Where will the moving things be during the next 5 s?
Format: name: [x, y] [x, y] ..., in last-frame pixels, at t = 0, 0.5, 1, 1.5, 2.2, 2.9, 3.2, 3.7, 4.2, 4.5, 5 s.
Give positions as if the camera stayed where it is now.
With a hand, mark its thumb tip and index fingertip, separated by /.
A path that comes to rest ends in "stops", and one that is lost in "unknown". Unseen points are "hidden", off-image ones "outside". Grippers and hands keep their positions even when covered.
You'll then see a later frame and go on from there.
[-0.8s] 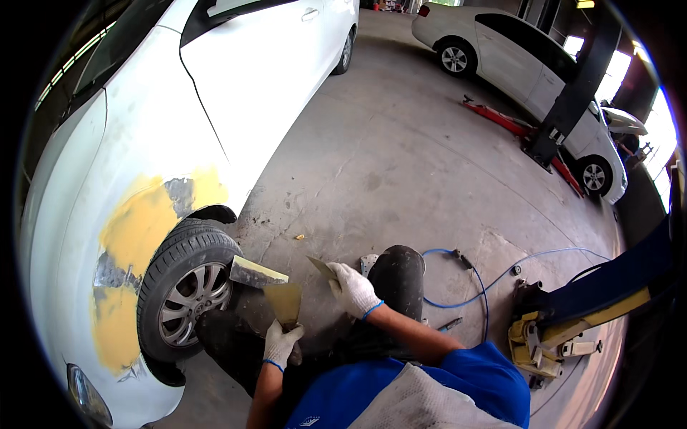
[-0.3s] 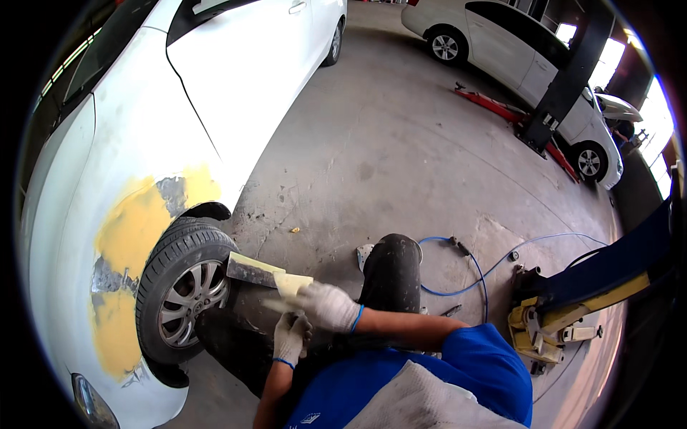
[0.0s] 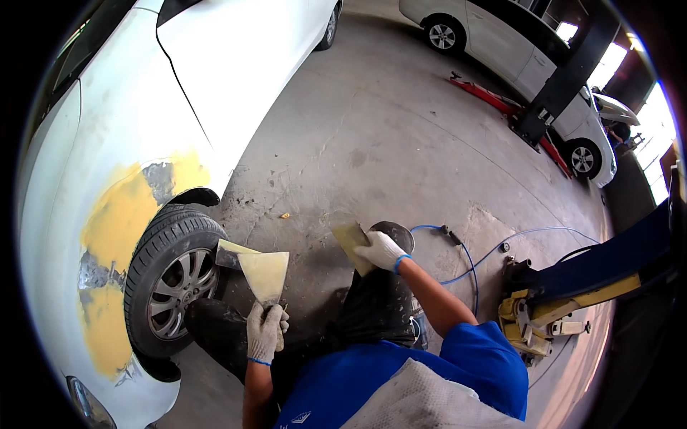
triangular putty knife with handle: [265, 282] [264, 271] [259, 272] [305, 306] [259, 275] [263, 282] [285, 272] [263, 273] [238, 308] [267, 346] [281, 356]
flat yellowish filler spreader: [354, 247] [372, 261] [324, 309] [308, 282] [316, 257] [444, 222] [322, 274] [306, 295] [315, 290] [312, 289] [295, 286]
left hand: [278, 308]/[279, 306] [283, 292]/[271, 275] [279, 297]/[281, 302] [309, 322]/[313, 319] [276, 315]/[258, 287] [279, 307]/[249, 284] [306, 296]/[305, 293] [292, 304]/[292, 307] [249, 329]/[218, 310] [271, 371]/[266, 366] [272, 374]/[264, 380]
right hand: [357, 251]/[359, 245] [379, 267]/[385, 266] [338, 313]/[332, 308] [322, 290]/[316, 285] [317, 266]/[317, 254] [425, 238]/[427, 239] [330, 280]/[325, 272] [311, 300]/[305, 297] [319, 292]/[313, 288] [315, 292]/[311, 287] [307, 292]/[298, 287]

